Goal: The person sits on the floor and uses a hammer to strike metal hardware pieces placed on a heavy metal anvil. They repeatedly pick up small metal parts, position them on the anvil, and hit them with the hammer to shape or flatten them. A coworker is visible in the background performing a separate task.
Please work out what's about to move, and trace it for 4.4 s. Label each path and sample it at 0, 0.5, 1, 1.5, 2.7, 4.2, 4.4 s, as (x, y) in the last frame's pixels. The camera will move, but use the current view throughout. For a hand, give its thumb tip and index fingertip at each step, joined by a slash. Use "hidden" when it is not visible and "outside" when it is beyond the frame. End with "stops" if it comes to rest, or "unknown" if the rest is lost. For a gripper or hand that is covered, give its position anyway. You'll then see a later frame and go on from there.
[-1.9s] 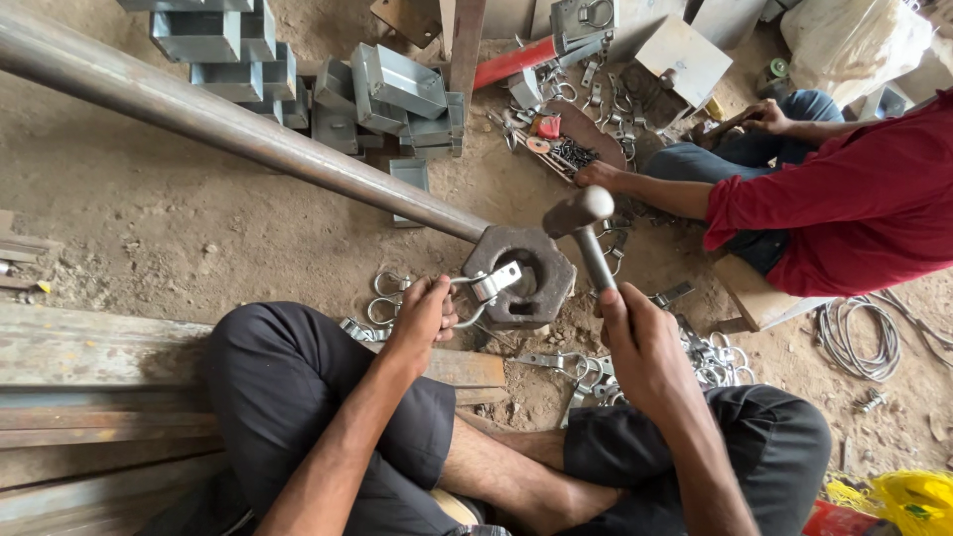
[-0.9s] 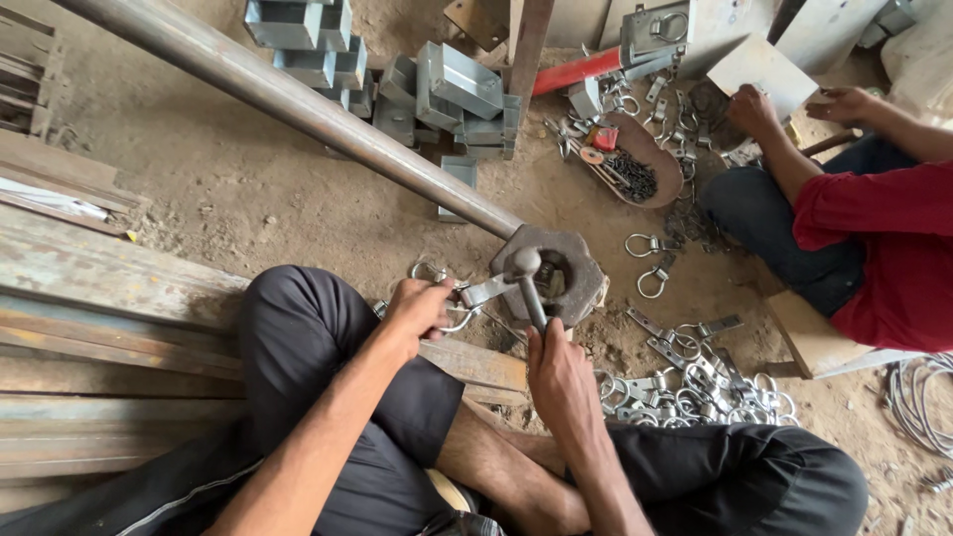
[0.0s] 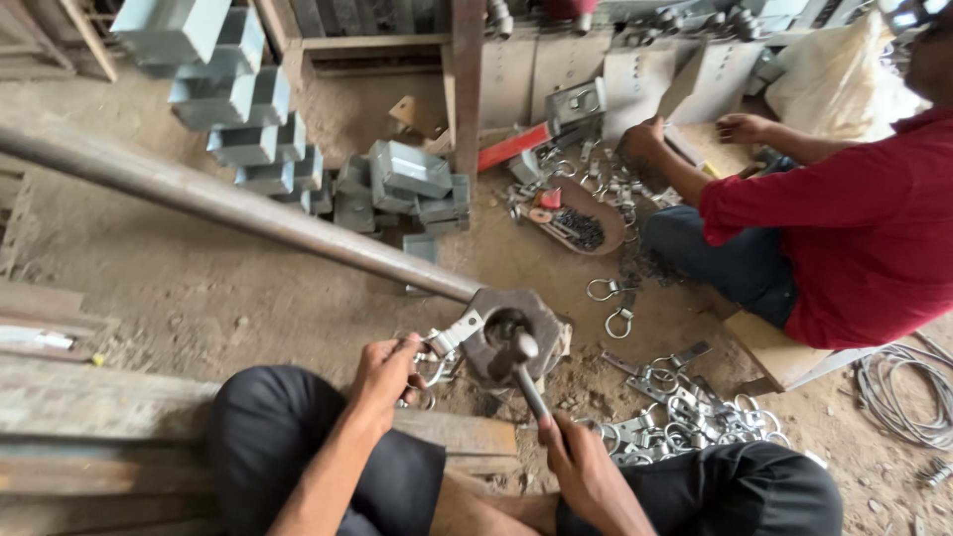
steel hammer: (530, 390) (540, 421) (540, 421) (564, 397) (560, 399) (584, 391) (583, 393)
small flat metal strip: hidden hidden (492, 237) hidden (488, 310) (507, 345) (511, 352)
left hand: (413, 334)/(424, 352) (541, 43)/(515, 57) (508, 241)/(507, 240) (496, 326)/(492, 323) (482, 327)/(486, 320) (507, 351)/(507, 341) (509, 357)/(507, 348)
right hand: (543, 423)/(544, 429) (554, 445)/(547, 453) (551, 445)/(549, 445) (578, 417)/(569, 459) (573, 426)/(552, 450) (592, 403)/(583, 442) (592, 404)/(582, 443)

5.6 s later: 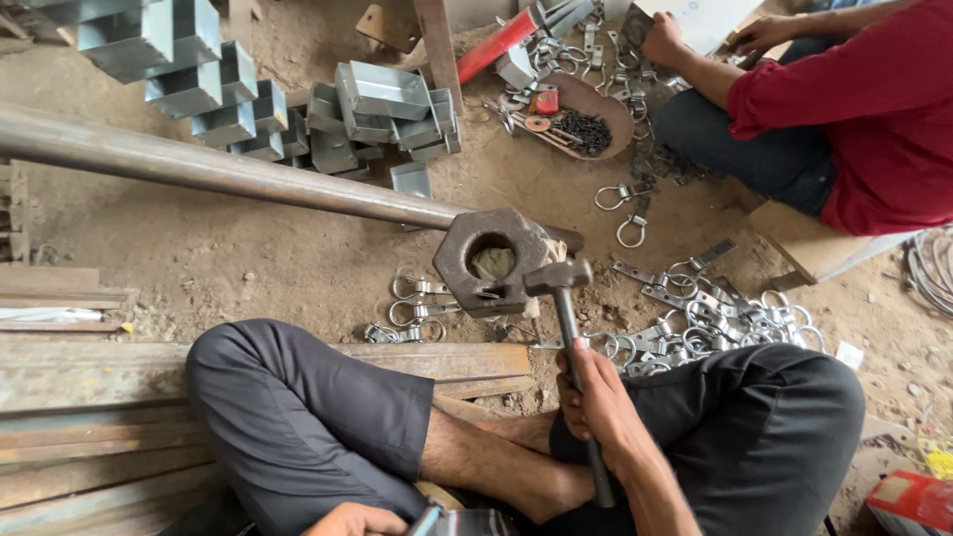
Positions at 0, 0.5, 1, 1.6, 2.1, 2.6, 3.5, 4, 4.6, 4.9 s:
steel hammer: (567, 320) (585, 323) (586, 324) (590, 324) (591, 325) (589, 324) (584, 326) (582, 327) (618, 243) (542, 245)
steel punch: hidden (413, 323) (464, 273) (479, 266) (482, 260) (493, 261) (507, 253) (501, 255) (504, 257) (497, 252)
right hand: (577, 342)/(564, 377) (595, 342)/(575, 375) (594, 339)/(576, 373) (597, 340)/(581, 372) (598, 339)/(580, 373) (597, 338)/(581, 374) (590, 342)/(577, 377) (592, 346)/(580, 379) (599, 305)/(593, 325) (552, 283)/(552, 321)

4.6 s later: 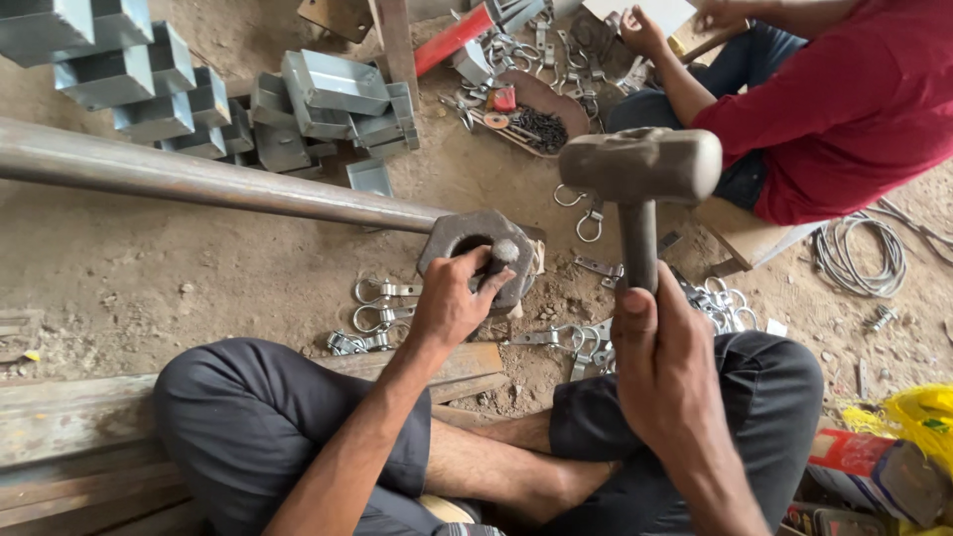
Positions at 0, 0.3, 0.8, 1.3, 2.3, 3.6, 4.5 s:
steel hammer: (639, 246) (560, 249) (562, 248) (582, 271) (699, 360) (690, 351) (680, 351)
steel punch: (500, 258) (493, 253) (488, 252) (483, 267) (483, 247) (523, 247) (527, 253)
left hand: (511, 272)/(502, 262) (503, 271)/(496, 262) (499, 272)/(490, 265) (495, 278)/(488, 259) (501, 262)/(491, 251) (532, 271)/(527, 249) (532, 271)/(526, 255)
right hand: (627, 308)/(611, 326) (575, 287)/(570, 323) (580, 289)/(577, 325) (597, 319)/(584, 351) (705, 384)/(679, 411) (696, 375)/(668, 402) (685, 376)/(670, 410)

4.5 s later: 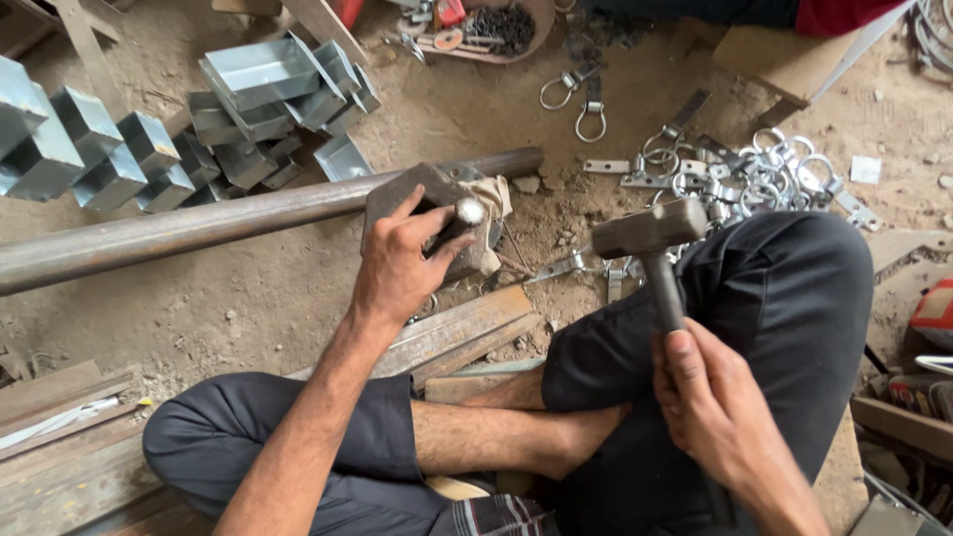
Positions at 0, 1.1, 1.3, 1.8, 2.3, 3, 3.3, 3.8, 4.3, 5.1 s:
steel hammer: (664, 295) (527, 206) (495, 207) (514, 196) (508, 215) (518, 254) (480, 306) (476, 290) (520, 256) (503, 170)
steel punch: (462, 219) (438, 214) (429, 219) (425, 235) (417, 235) (388, 262) (378, 263) (367, 268) (377, 258) (401, 238)
large hexagonal nut anvil: (424, 223) (424, 223) (424, 223) (424, 223) (424, 223) (424, 223) (424, 223) (424, 223) (424, 223) (418, 202)
left hand: (472, 239)/(462, 221) (452, 239)/(442, 221) (448, 238)/(438, 219) (437, 252)/(427, 234) (428, 251)/(428, 232) (413, 266)/(405, 252) (396, 267)/(389, 261) (386, 268)/(382, 262) (395, 265)/(401, 260) (421, 242)/(422, 230)
right hand: (672, 329)/(663, 372) (528, 268)/(542, 280) (514, 256)/(522, 287) (520, 272)/(528, 298) (512, 285)/(523, 308) (531, 287)/(526, 323) (494, 322)/(485, 356) (483, 309)/(477, 344) (503, 267)/(495, 254) (489, 189)/(485, 188)

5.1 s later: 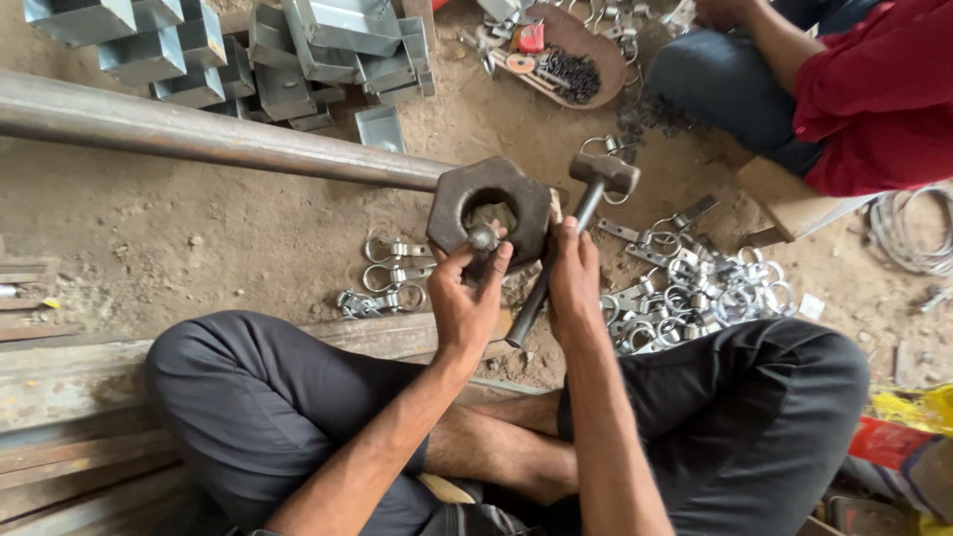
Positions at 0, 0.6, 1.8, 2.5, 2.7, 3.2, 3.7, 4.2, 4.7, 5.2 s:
steel hammer: (584, 213) (578, 183) (611, 205) (630, 221) (622, 204) (644, 263) (579, 293) (559, 286) (541, 295) (613, 283)
steel punch: (481, 244) (482, 268) (506, 259) (502, 235) (511, 249) (524, 245) (516, 246) stops
large hexagonal nut anvil: (490, 214) (497, 234) (523, 225) (500, 228) stops
left hand: (505, 255)/(501, 243) (500, 272)/(495, 262) (521, 271)/(514, 264) (511, 260)/(498, 245) (525, 268)/(515, 246) (536, 263)/(521, 242) (530, 269)/(518, 245) (530, 273)/(511, 246) stops
right hand: (572, 227)/(553, 222) (524, 219)/(556, 211) (558, 221)/(585, 224) (566, 242)/(600, 232) (583, 221)/(592, 226) (645, 302)/(625, 331) (583, 325)/(588, 339) (576, 329)/(579, 329) (564, 331)/(569, 340) (581, 348)/(586, 349)

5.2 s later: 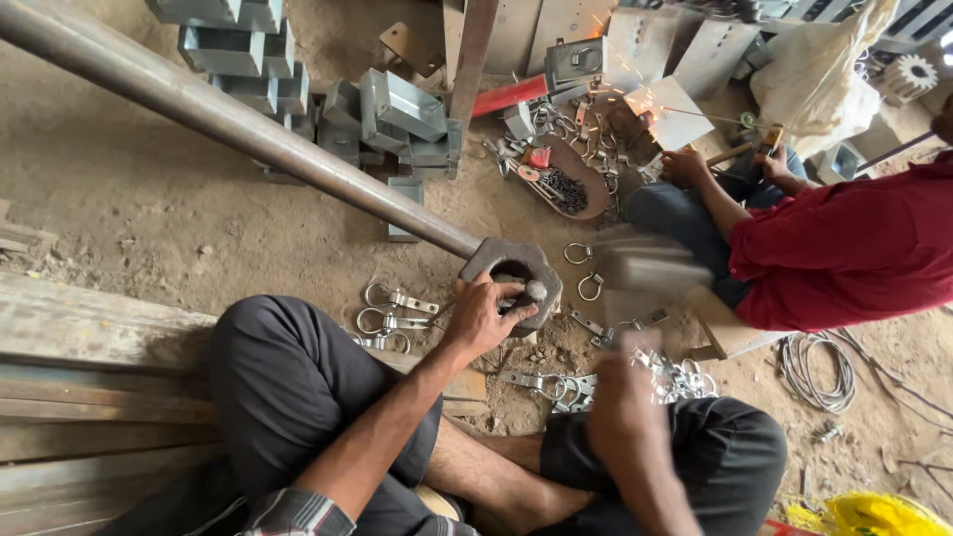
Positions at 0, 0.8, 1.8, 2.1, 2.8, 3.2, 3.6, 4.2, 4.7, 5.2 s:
steel hammer: (637, 305) (651, 414) (637, 403) (640, 404) (639, 401) (640, 391) (612, 303) (621, 264) (658, 250) (631, 263)
steel punch: (529, 295) (502, 297) hidden hidden hidden hidden hidden hidden hidden hidden
small flat metal strip: hidden (516, 313) (516, 313) (513, 302) (519, 287) (518, 287) (518, 296) stops
left hand: (535, 313)/(521, 292) (474, 230)/(478, 267) (522, 373)/(516, 337) (522, 310)/(518, 297) (515, 295)/(514, 281) (521, 311)/(518, 288) (511, 338)/(510, 298) stops
right hand: (610, 347)/(608, 354) (651, 438)/(628, 454) (637, 424)/(617, 449) (640, 423)/(618, 447) (639, 418)/(619, 445) (636, 413)/(620, 441) (613, 350)/(607, 367) (612, 323)/(610, 339) (643, 310)/(637, 329) (630, 312)/(620, 341)

